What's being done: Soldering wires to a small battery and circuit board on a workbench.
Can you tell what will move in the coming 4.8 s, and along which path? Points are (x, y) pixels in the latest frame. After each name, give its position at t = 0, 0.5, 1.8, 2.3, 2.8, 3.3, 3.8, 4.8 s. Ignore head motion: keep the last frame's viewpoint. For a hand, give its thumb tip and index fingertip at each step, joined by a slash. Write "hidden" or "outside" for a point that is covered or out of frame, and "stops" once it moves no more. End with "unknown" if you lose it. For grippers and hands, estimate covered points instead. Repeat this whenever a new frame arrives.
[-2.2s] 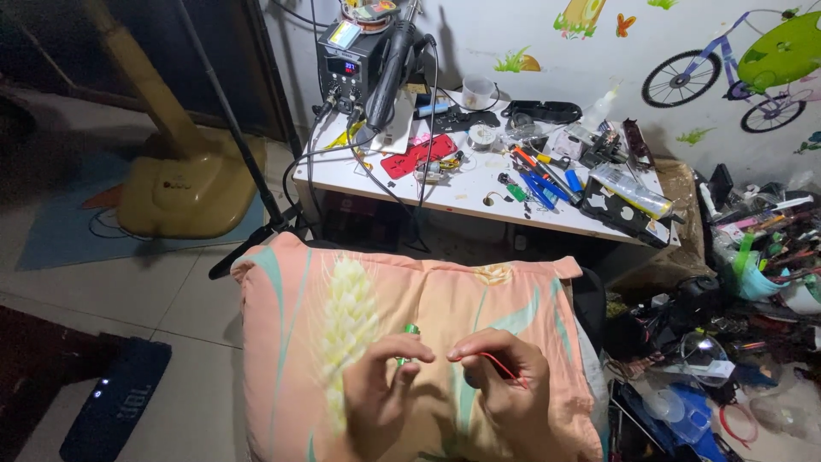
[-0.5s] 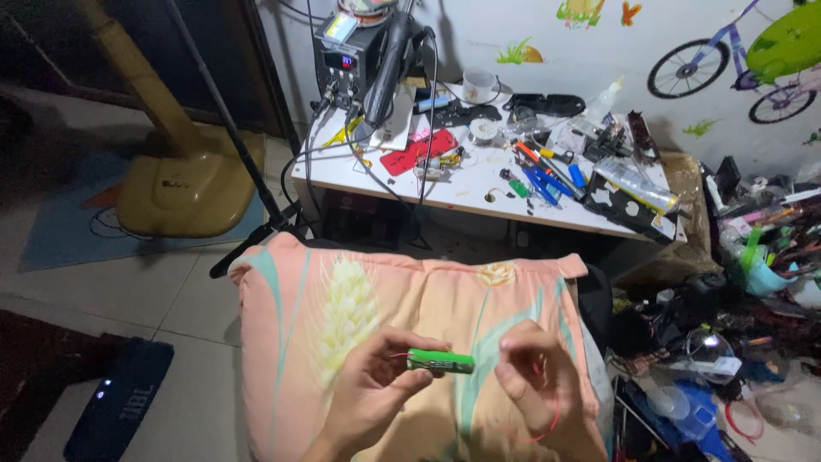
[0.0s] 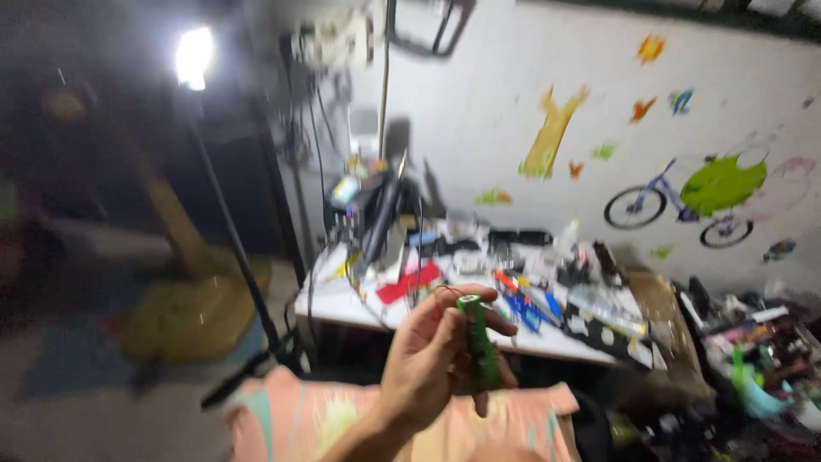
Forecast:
green cylindrical battery: (477, 341) (468, 295) (438, 299) (432, 290) (416, 278) (428, 277) (457, 297) (465, 305)
round black buzzer with red and black wires: hidden hidden (470, 301) (472, 303) (477, 311) (474, 312) (503, 337) (510, 340)
left hand: (459, 310)/(493, 297) (454, 281)/(456, 264) (430, 286)/(451, 278) (447, 305)/(438, 266) (443, 291)/(424, 257) (442, 284)/(436, 255) (457, 308)/(464, 282) (469, 308)/(482, 291)

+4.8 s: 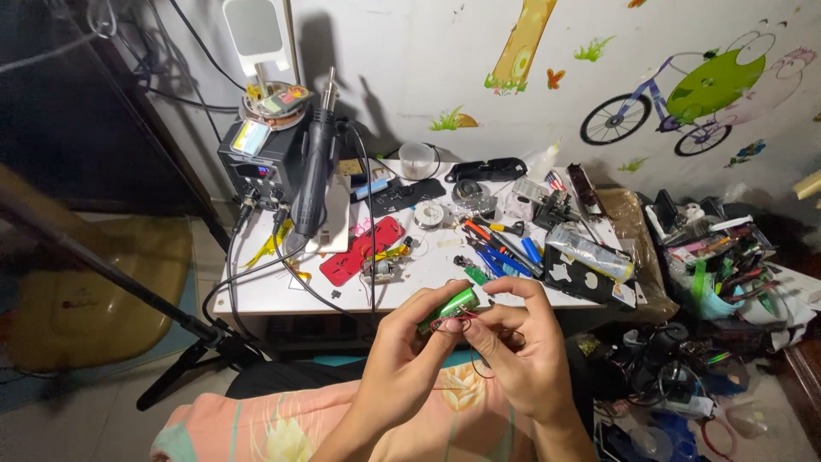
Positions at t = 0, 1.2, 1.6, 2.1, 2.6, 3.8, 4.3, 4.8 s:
green cylindrical battery: (450, 309) (442, 312) (441, 314) (441, 314) (437, 315) (387, 303) (485, 378) (512, 431)
round black buzzer with red and black wires: (511, 340) (503, 353) (504, 359) (503, 358) (497, 359) (475, 393) outside hidden
left hand: (458, 317)/(470, 283) (451, 326)/(458, 287) (450, 324)/(460, 290) (452, 324)/(458, 290) (453, 318)/(454, 293) (391, 314)/(395, 284) (499, 391)/(514, 370) (522, 453)/(548, 422)
right hand: (467, 325)/(484, 294) (461, 332)/(494, 306) (462, 335)/(492, 308) (461, 335)/(490, 308) (455, 337)/(481, 310) (552, 417)/(540, 408) outside (585, 458)/(564, 439)

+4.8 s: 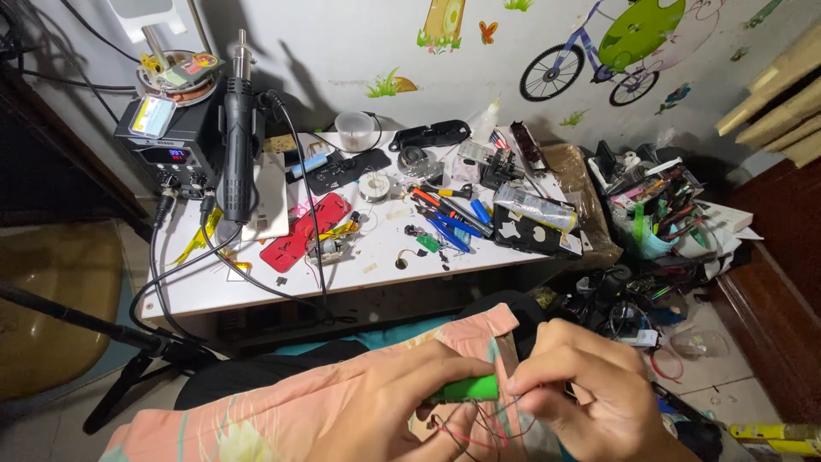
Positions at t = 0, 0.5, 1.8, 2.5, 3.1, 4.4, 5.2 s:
green cylindrical battery: (462, 390) (466, 399) (462, 396) (459, 393) (459, 395) (454, 396) (412, 373)
round black buzzer with red and black wires: hidden hidden (515, 401) (495, 407) (493, 410) (494, 422) (440, 404)
left hand: (473, 409)/(496, 375) (471, 418)/(487, 380) (472, 418)/(477, 387) (467, 434)/(471, 393) (468, 420)/(472, 406) (464, 406)/(464, 411) (427, 379)/(417, 372)
right hand: (529, 404)/(512, 389) (511, 393)/(502, 379) (528, 389)/(518, 386) (512, 381)/(505, 384) (511, 378)/(500, 383) (510, 389)/(499, 391) (412, 408)/(404, 377)

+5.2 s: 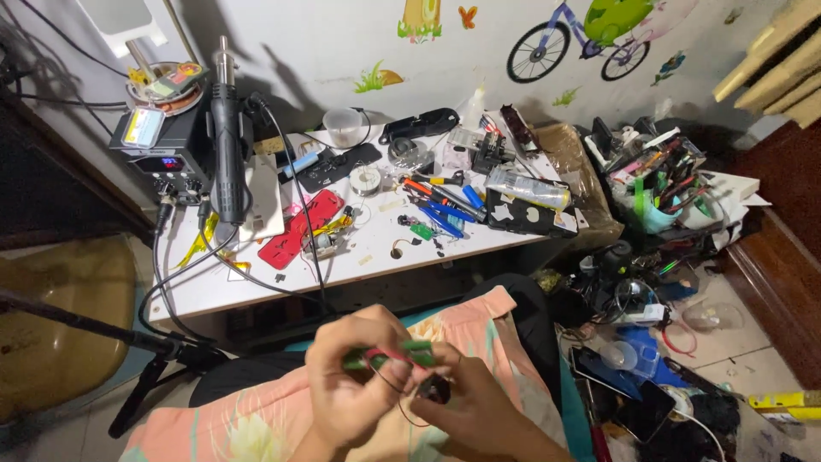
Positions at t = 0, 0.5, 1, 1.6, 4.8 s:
green cylindrical battery: (391, 355) (370, 312) (371, 323) (375, 337) hidden
round black buzzer with red and black wires: (436, 389) (468, 386) (486, 394) (491, 387) hidden
left hand: (404, 360)/(399, 355) (380, 307)/(374, 306) (374, 321)/(370, 319) (379, 342)/(373, 333) (389, 278)/(407, 309)
right hand: (408, 394)/(401, 365) (494, 336)/(417, 322) (526, 347)/(436, 308) (522, 338)/(456, 293) (533, 301)/(540, 317)

